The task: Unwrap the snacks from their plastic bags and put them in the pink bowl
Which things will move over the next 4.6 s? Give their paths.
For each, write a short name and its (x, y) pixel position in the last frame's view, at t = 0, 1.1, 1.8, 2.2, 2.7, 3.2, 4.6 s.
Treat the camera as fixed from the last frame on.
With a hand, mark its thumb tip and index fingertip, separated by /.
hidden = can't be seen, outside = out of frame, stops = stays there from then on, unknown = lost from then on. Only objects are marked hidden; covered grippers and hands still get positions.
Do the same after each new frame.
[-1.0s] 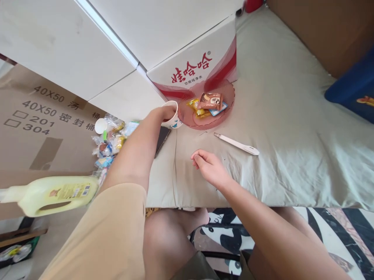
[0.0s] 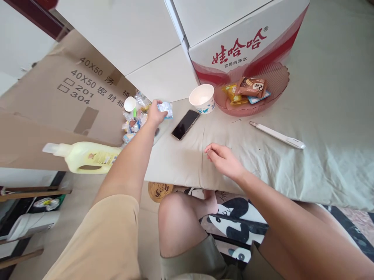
white utility knife: (278, 135) (229, 139) (250, 139) stops
blue biscuit packet: (165, 110) (204, 128) (214, 148) (215, 156) (220, 152) hidden (230, 170)
clear plastic wrap: (165, 110) (202, 127) (212, 146) (211, 152) (212, 150) hidden (224, 171)
left hand: (166, 115)/(162, 105) (203, 131)/(199, 127) (215, 152)/(212, 152) (198, 136)/(197, 144) (193, 137)/(190, 141) (202, 142)/(202, 132) (212, 167)/(212, 155)
right hand: (209, 151)/(205, 154) (235, 143)/(230, 143) (223, 157)/(220, 149) (224, 158)/(222, 149) (239, 148)/(236, 150) unknown

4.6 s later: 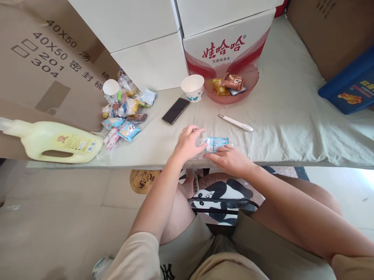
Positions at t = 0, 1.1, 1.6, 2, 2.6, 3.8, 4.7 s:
blue biscuit packet: (217, 145) (215, 136) (223, 139) (244, 94) (235, 83) stops
clear plastic wrap: (213, 146) (213, 149) (208, 149) (214, 141) (214, 141) (210, 135) (217, 135)
left hand: (203, 143)/(203, 134) (205, 135)/(208, 137) (201, 121)/(204, 129) (196, 118)/(197, 126) (198, 134)/(194, 124) (192, 128)/(189, 126) (182, 120)/(178, 123)
right hand: (216, 159)/(205, 155) (226, 133)/(222, 129) (222, 140)/(217, 136) (241, 107)/(238, 112) (233, 125)/(234, 127) (233, 123)/(233, 115) (251, 110)/(254, 112)

